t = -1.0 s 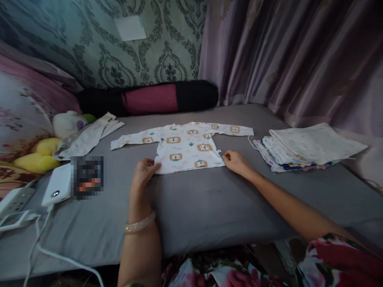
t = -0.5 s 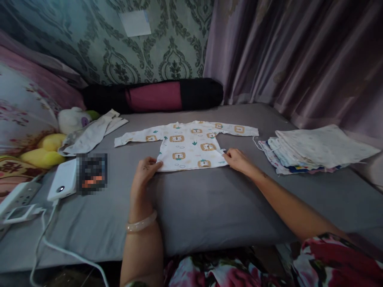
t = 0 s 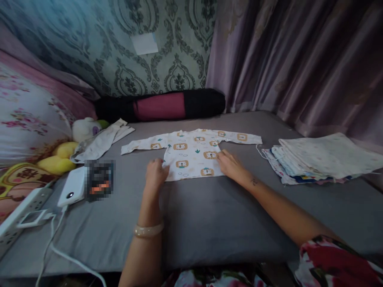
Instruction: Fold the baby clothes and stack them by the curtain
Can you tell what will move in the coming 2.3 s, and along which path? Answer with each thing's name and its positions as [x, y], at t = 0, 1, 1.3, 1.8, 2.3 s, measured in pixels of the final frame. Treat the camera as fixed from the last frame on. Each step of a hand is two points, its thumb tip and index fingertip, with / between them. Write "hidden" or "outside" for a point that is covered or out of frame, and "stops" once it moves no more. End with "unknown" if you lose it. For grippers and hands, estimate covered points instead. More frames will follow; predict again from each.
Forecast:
left hand: [168, 165]/[165, 162] [190, 140]/[185, 134] [190, 136]/[185, 133] stops
right hand: [219, 159]/[216, 159] [195, 139]/[199, 133] [195, 136]/[200, 129] [196, 133]/[200, 128] [214, 137]/[215, 134]

